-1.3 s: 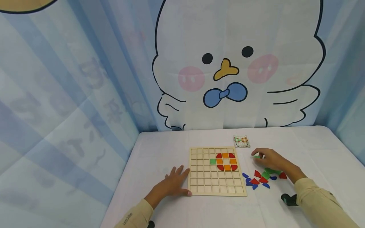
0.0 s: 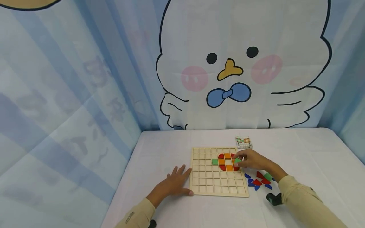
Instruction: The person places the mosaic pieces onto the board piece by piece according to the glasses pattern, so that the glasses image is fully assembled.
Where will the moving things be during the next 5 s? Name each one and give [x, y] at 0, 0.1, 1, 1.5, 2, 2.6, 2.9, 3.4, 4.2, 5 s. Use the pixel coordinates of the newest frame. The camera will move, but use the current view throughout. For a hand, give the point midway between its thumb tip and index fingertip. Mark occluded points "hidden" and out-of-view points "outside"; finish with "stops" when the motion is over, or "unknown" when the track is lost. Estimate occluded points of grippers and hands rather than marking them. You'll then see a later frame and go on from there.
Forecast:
green square tile: [238, 161] [235, 161] [217, 163] [211, 161] stops
right hand: [234, 161] [232, 162] [217, 161] [211, 160] [208, 161] [209, 162] [209, 162] [209, 159] [257, 164] [282, 175]

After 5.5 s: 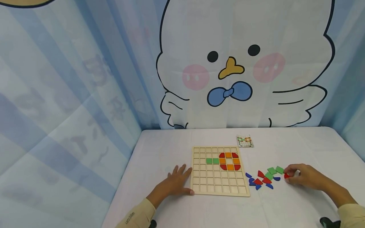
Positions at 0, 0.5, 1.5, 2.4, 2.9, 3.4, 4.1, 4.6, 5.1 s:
red quarter-circle tile: [287, 176] [291, 176] [272, 168] [217, 169] [217, 168] [216, 169] [218, 164] [213, 161] [211, 155]
right hand: [284, 176] [285, 176] [267, 169] [221, 156] [217, 165] [217, 169] [215, 166] [213, 161] [209, 156]

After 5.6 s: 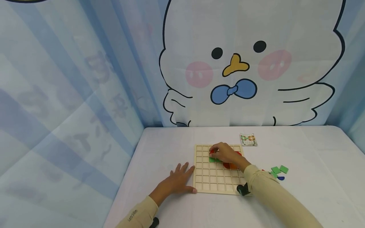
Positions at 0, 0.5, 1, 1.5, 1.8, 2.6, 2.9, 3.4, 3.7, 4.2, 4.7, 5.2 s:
green square tile: [284, 169] [284, 169] [284, 169] [284, 169] [284, 169] [284, 169] [284, 169] [285, 168] [284, 166] [272, 162] [247, 158] [230, 153]
right hand: [210, 153] [213, 155] [212, 154] [213, 153] [216, 154] [272, 160] [282, 166] [281, 168] [280, 166] [269, 163] [245, 158] [229, 153]

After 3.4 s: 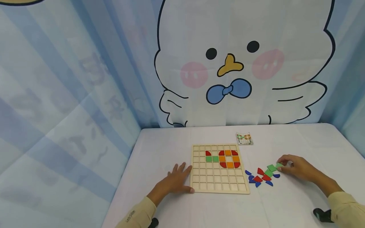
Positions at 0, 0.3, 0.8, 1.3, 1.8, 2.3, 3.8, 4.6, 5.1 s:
green square tile: [279, 166] [279, 164] [267, 161] [243, 157] [226, 152] [211, 151] [202, 153] stops
right hand: [277, 166] [275, 164] [265, 161] [241, 157] [225, 153] [212, 151] [203, 153] [239, 152] [256, 169]

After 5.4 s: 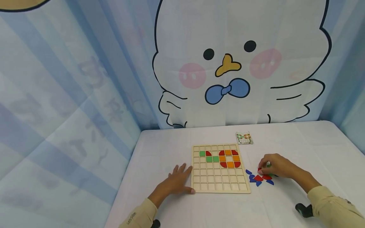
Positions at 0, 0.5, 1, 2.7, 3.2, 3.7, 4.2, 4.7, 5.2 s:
red quarter-circle tile: [260, 171] [259, 169] [258, 166] [252, 162] [236, 157] [216, 155] [203, 153] [197, 153] [196, 154]
right hand: [258, 171] [258, 171] [258, 168] [249, 166] [234, 159] [214, 155] [202, 154] [197, 154] [198, 154]

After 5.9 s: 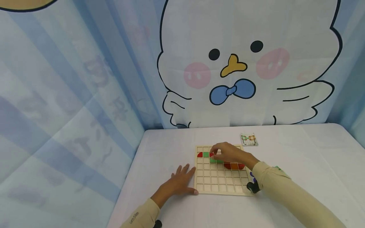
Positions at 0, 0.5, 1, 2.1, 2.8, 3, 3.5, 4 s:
green square tile: [277, 170] [277, 170] [277, 170] [275, 169] [258, 166] [247, 164] [223, 160] [208, 159]
right hand: [212, 155] [251, 160] [275, 170] [273, 170] [256, 166] [246, 164] [223, 160] [209, 159]

